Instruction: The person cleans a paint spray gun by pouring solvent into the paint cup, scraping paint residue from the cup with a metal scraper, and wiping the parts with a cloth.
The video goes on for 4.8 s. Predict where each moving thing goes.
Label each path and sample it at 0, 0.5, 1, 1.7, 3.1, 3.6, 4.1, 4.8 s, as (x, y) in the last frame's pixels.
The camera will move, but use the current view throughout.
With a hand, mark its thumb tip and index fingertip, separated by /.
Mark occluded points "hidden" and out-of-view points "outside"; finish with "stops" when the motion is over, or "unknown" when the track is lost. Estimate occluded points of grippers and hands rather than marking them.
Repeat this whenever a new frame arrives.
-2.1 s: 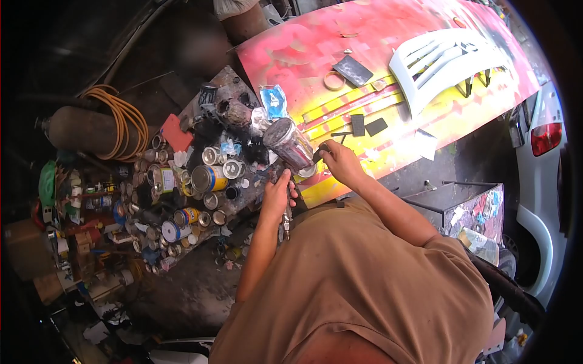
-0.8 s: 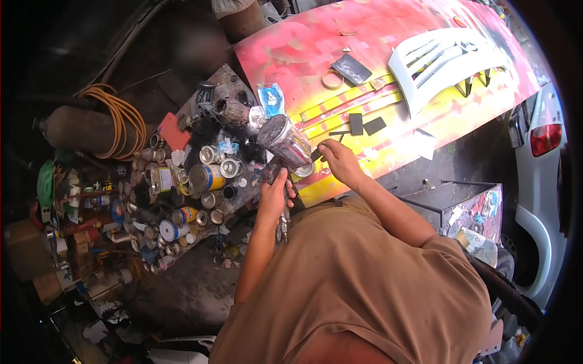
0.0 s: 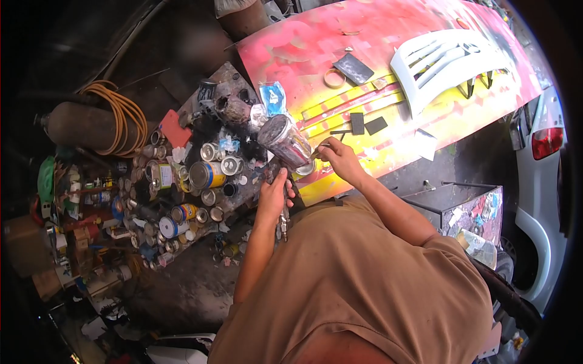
flat metal scraper: (317, 153) (318, 157) (319, 156) (319, 154) (321, 154) (319, 153) (319, 152) (333, 152)
right hand: (322, 148)/(320, 150) (324, 155)/(321, 148) (329, 155)/(322, 148) (331, 151)/(324, 145) (331, 151)/(325, 144) (332, 150)/(325, 144) (332, 149)/(325, 144) (351, 149)/(346, 142)

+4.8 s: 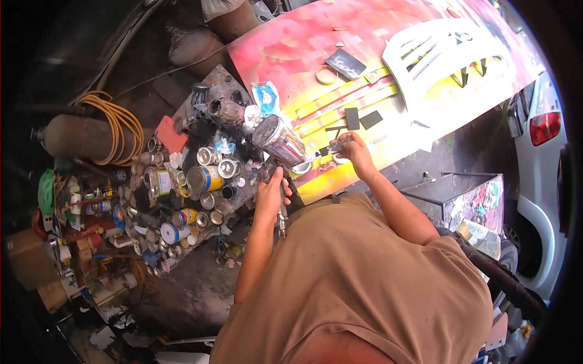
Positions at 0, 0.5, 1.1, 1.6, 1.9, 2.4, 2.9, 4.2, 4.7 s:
right hand: (347, 145)/(341, 139) (348, 144)/(342, 139) (347, 143)/(341, 138) (340, 144)/(333, 138) (335, 146)/(328, 141) (332, 145)/(326, 142) (330, 148)/(323, 143) (341, 143)/(334, 137) (342, 143)/(334, 137)

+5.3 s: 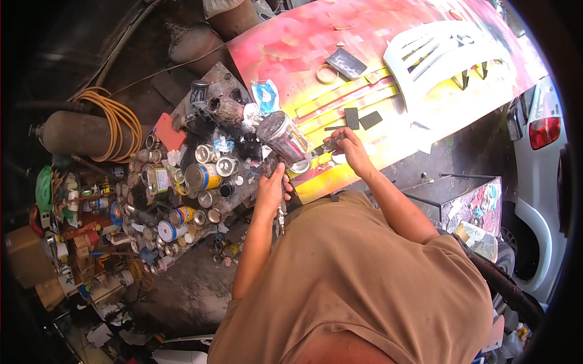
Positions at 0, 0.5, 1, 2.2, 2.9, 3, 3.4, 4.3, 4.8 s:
paint spray gun with cup: (283, 151) (287, 151) (285, 152) (285, 153) (278, 155) (277, 155) (283, 163) (255, 201) (266, 195)
round paint cup lid: (271, 126) (275, 125) (271, 125) (273, 126) (260, 130) (259, 130) (270, 143) (233, 192) (254, 188)
flat metal scraper: (322, 148) (323, 149) (322, 148) (321, 156) (323, 151) (323, 151) (328, 152) (334, 91) (335, 92)
left hand: (282, 164)/(285, 170) (285, 165)/(287, 171) (282, 165)/(285, 171) (283, 166)/(286, 172) (275, 165)/(281, 167) (274, 165)/(281, 167) (280, 173)/(285, 171) (252, 211)/(258, 205) (263, 205)/(261, 198)
right hand: (342, 142)/(334, 136) (340, 142)/(333, 137) (340, 142)/(333, 136) (329, 158)/(326, 150) (338, 140)/(338, 144) (340, 139)/(339, 143) (345, 140)/(343, 144) (357, 91)/(356, 90) (356, 93)/(359, 86)

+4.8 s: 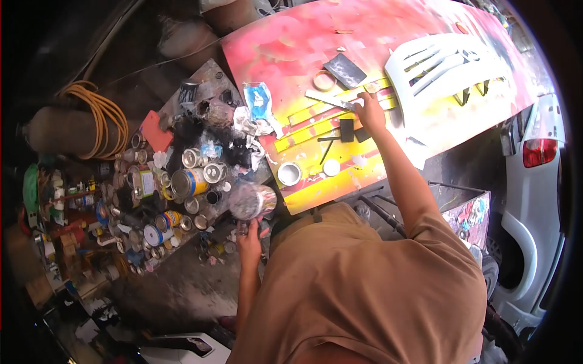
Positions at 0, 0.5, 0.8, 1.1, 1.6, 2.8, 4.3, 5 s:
paint spray gun with cup: (255, 208) (262, 225) (260, 249) (260, 268) (255, 282) (251, 268) (255, 242) (263, 251)
round paint cup lid: (243, 202) (273, 223) (275, 233) (278, 248) (354, 183) (348, 179) stops
blue rectangular solvent can: hidden hidden (257, 213) (257, 213) (257, 213) (257, 213) (260, 222) (260, 230)
left hand: (252, 220)/(249, 211) (264, 235)/(249, 220) (264, 260)/(250, 245) (257, 278)/(241, 266) (252, 292)/(237, 282) (256, 279)/(256, 275) (259, 245)/(254, 247) (265, 254)/(261, 256)
right hand: (354, 105)/(358, 98) (283, 236)/(265, 216) (281, 263)/(260, 252) (284, 256)/(275, 232) (371, 177)/(355, 171) (280, 249)/(274, 235) (268, 224)/(257, 218) (264, 241)/(257, 240)

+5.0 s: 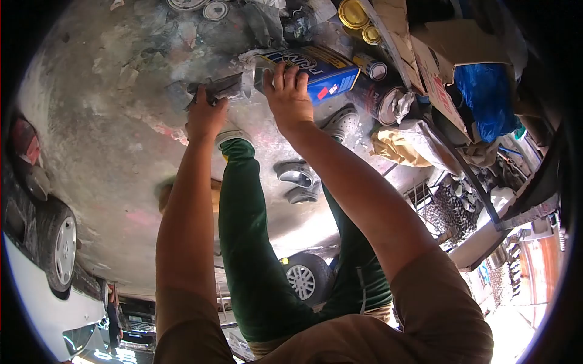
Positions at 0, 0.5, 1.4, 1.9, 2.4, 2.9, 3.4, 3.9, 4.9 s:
paint spray gun with cup: (223, 88) (228, 88) (300, 54) (437, 153) (459, 334) (494, 324) (504, 318) (501, 321) outside
round paint cup lid: (473, 289) (473, 289) (473, 289) (473, 289) (473, 289) (473, 288) (469, 278) (488, 303) hidden
blue rectangular solvent can: (312, 75) (318, 75) (363, 65) (355, 81) (355, 81) (355, 81) (355, 81) hidden hidden
left hand: (225, 99)/(200, 86) (226, 99)/(202, 87) (283, 84)/(271, 53) (418, 198)/(410, 126) (447, 362)/(463, 335) (479, 351)/(492, 330) (495, 337)/(509, 317) (494, 342)/(508, 320) outside
right hand: (277, 93)/(269, 70) (279, 94)/(275, 71) (356, 84)/(390, 69) (372, 156)/(400, 125) (454, 324)/(467, 309) (466, 285)/(474, 277) (459, 276)/(471, 266) (483, 298)/(491, 290) unknown

